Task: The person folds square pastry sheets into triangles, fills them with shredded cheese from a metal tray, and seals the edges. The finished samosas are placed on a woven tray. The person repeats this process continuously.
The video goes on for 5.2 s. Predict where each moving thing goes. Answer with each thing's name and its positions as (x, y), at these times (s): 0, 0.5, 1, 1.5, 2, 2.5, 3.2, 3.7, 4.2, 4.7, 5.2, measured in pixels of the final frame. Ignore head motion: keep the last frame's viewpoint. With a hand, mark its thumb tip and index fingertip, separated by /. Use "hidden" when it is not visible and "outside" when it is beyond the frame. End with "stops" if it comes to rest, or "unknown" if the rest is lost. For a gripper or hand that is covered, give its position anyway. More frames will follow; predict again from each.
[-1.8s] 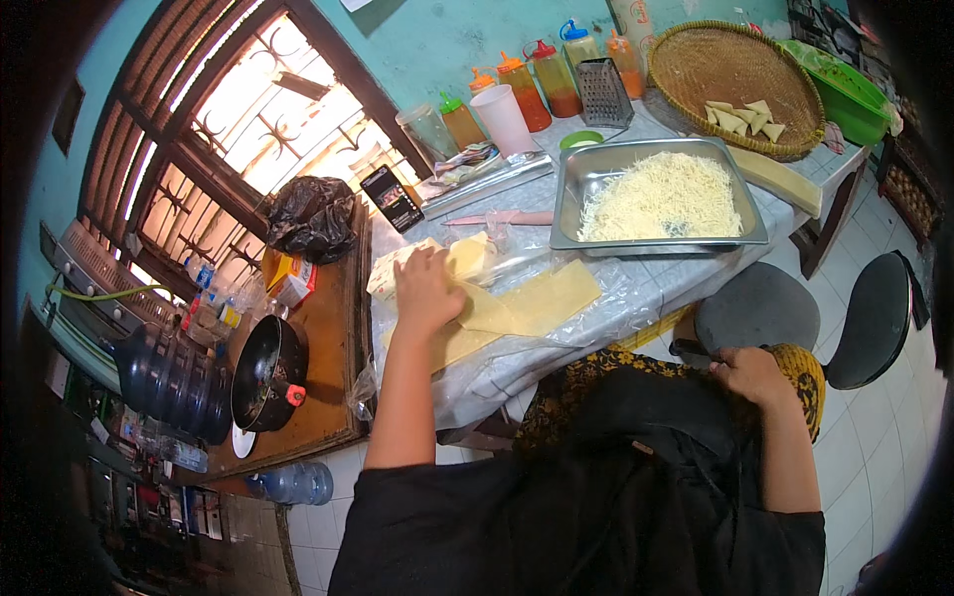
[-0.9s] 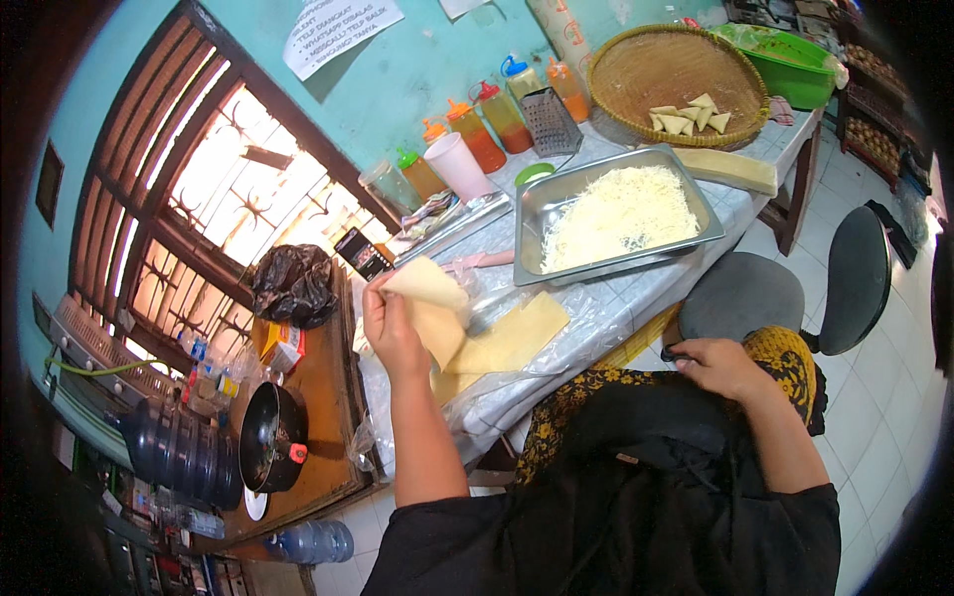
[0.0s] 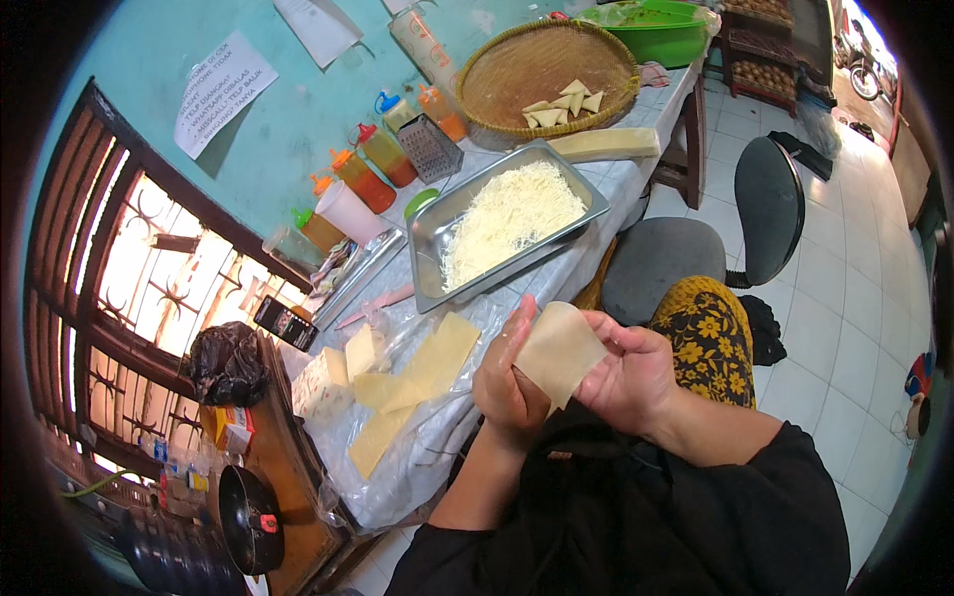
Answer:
pastry sheet: (559, 352) (567, 365) (538, 272) (532, 264) (503, 279) (501, 279) (493, 276) (550, 305) (532, 280) (416, 214) (443, 218)
left hand: (531, 350)/(518, 322) (555, 364)/(526, 321) (530, 291)/(530, 247) (476, 249)/(514, 232) (448, 249)/(516, 243) (453, 249)/(513, 236) (432, 254)/(474, 225) (516, 287)/(564, 297) (520, 304)/(548, 271) (433, 221)/(419, 203) (464, 232)/(447, 208)
right hand: (610, 329)/(573, 317) (584, 358)/(569, 329) (552, 248)/(534, 219) (548, 253)/(531, 225) (533, 296)/(516, 284) (531, 307)/(516, 293) (525, 281)/(519, 224) (566, 280)/(528, 257) (548, 219)/(536, 215) (528, 250)/(519, 246) (524, 253)/(514, 242)

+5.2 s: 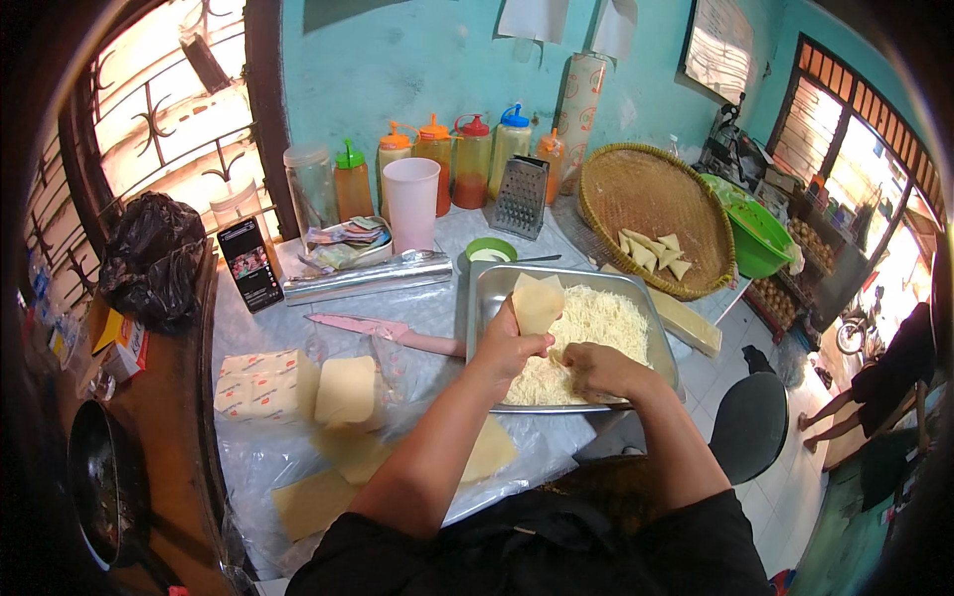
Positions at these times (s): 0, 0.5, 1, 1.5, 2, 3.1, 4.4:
pastry sheet: (537, 304) (543, 312) (548, 319) (551, 329) (543, 336) (547, 320) (549, 331)
left hand: (553, 338)/(545, 296) (549, 347)/(543, 295) (549, 352)/(548, 301) (551, 362)/(554, 308) (555, 366)/(559, 318) (556, 350)/(548, 302) (564, 350)/(562, 332)
right hand: (576, 383)/(565, 362) (578, 384)/(572, 370) (622, 328)/(607, 316) (586, 324)/(565, 302) (554, 335)/(550, 326) (608, 344)/(598, 339) (575, 334)/(559, 309)

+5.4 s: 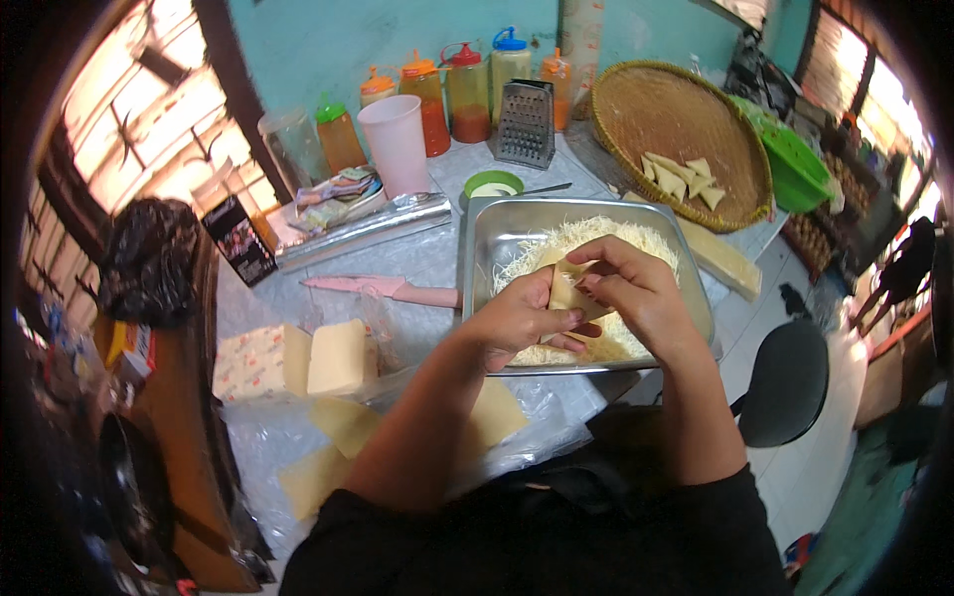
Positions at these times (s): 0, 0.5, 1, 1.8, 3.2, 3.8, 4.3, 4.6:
pastry sheet: (568, 289) (579, 291) (565, 272) (576, 273) (624, 288) (652, 299) (657, 324) (651, 323)
left hand: (586, 317)/(594, 289) (593, 296)/(604, 283) (574, 271)/(580, 258) (581, 314)/(585, 256) (625, 297)/(636, 277) (635, 297)/(647, 297) (603, 277)/(640, 283) (585, 262)/(634, 279)
right hand: (594, 280)/(579, 262) (606, 271)/(587, 239) (634, 261)/(621, 244) (638, 272)/(645, 250) (686, 319)/(606, 233) (643, 321)/(631, 251) (634, 328)/(622, 290) (619, 339)/(607, 294)

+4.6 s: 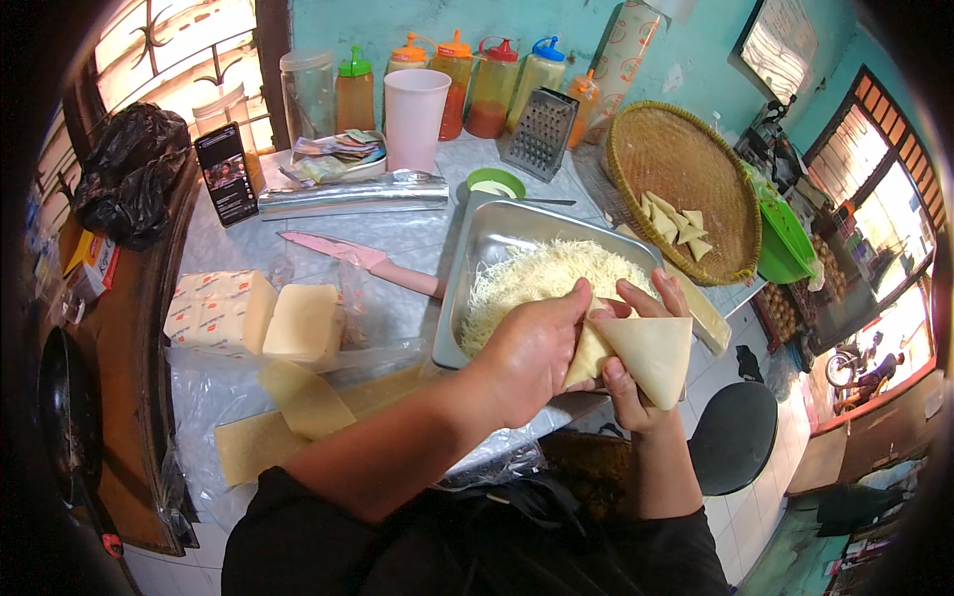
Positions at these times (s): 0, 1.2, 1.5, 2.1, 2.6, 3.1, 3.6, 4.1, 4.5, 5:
pastry sheet: (634, 353) (572, 330) (561, 327) (563, 293) (563, 297) (577, 301) (581, 308) (581, 297) (575, 269) (615, 309)
left hand: (582, 281)/(623, 308) (580, 312)/(589, 324) (566, 287)/(579, 302) (528, 267)/(547, 268) (532, 261)/(555, 273) (542, 280)/(566, 287) (577, 308)/(594, 291) (590, 313)/(603, 284) (585, 288)/(587, 258) (606, 331)/(611, 299)
right hand: (600, 362)/(597, 316) (565, 345)/(549, 334) (568, 341)/(555, 349) (552, 359)/(560, 313) (560, 343)/(573, 308) (583, 315)/(585, 293) (593, 321)/(605, 299) (574, 339)/(604, 272) (600, 360)/(619, 322) (648, 331)/(626, 286)

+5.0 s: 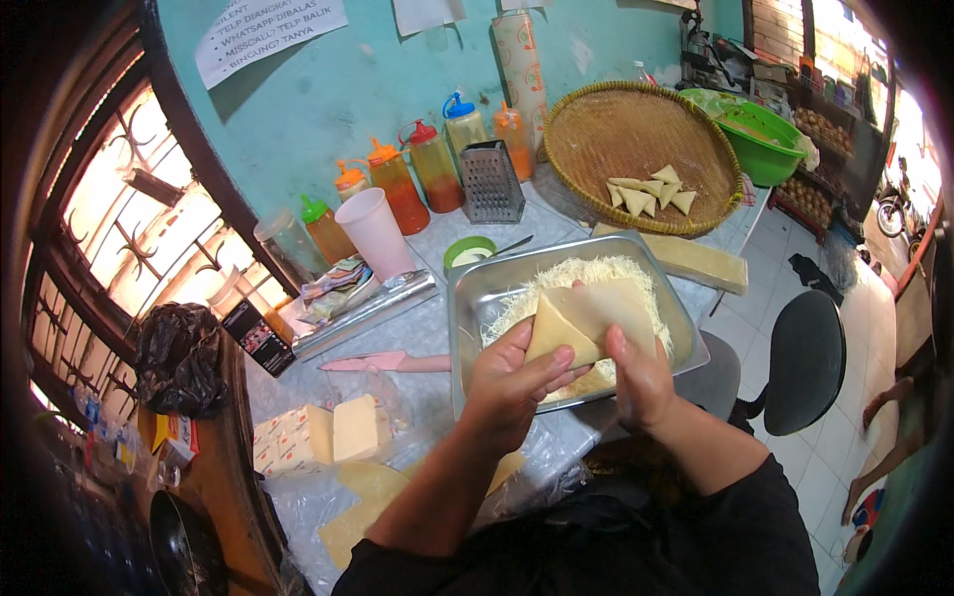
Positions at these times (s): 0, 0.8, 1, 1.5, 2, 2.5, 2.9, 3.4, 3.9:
pastry sheet: (574, 325) (609, 316) (597, 299) (474, 280) (466, 279) (466, 278) (473, 278) (477, 286) (471, 288)
metal spoon: (510, 247) (510, 247) (510, 247) (494, 258) (501, 250) (508, 250) (484, 240) (474, 281) (487, 268)
left hand: (566, 349)/(574, 315) (544, 319)/(568, 310) (561, 327)/(568, 312) (421, 287)/(431, 281) (402, 292)/(408, 286) (405, 292)/(413, 286) (414, 292)/(421, 280) (423, 292)/(433, 280) (420, 294)/(431, 281)
right hand: (609, 331)/(579, 299) (587, 353)/(576, 310) (569, 330)/(555, 320) (506, 255)/(516, 248) (531, 256)/(531, 244) (548, 262)/(548, 251) (525, 255)/(529, 254) (518, 294)/(522, 285) (539, 287)/(539, 288)

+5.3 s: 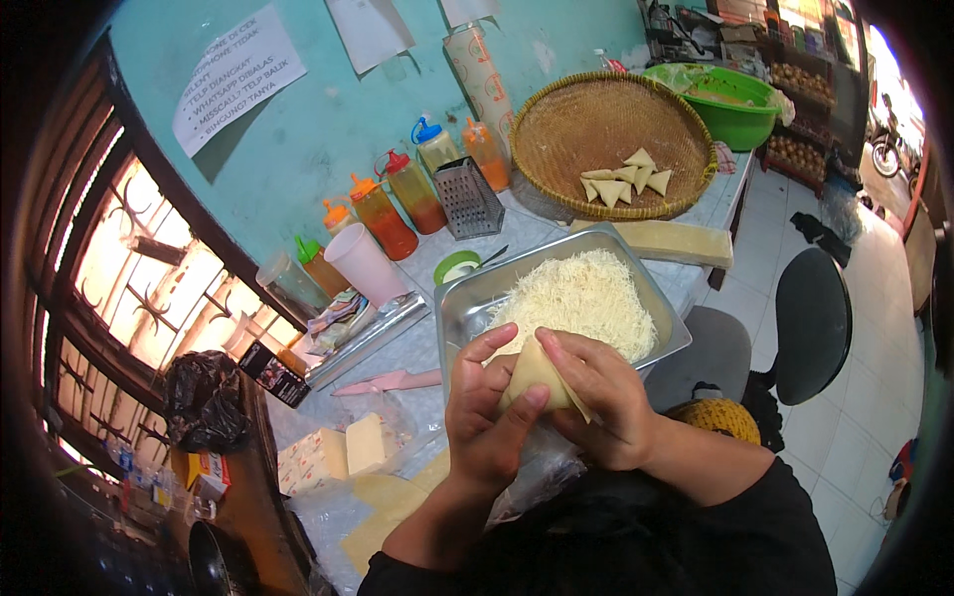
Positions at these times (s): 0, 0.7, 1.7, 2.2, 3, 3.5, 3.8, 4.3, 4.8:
pastry sheet: (538, 378) (533, 365) (581, 183) stops
pastry sheet: (408, 496) (408, 496) (408, 496) (408, 496) (441, 483) (443, 489) (446, 483) (425, 506) (437, 503)
left hand: (538, 388)/(506, 330) (515, 359)/(527, 331) (470, 384)/(451, 342) (451, 458)/(446, 441) (461, 518)/(444, 495) (390, 498)/(371, 490) (382, 488)/(366, 483) (318, 500)/(331, 504) (302, 494)/(344, 496)
right hand: (553, 417)/(546, 344) (558, 385)/(546, 331) (643, 241)/(655, 210) (589, 329)/(570, 297) (537, 470)/(512, 454) (543, 462)/(535, 452) (547, 464)/(537, 456) (543, 467)/(537, 459) (546, 451)/(545, 446)

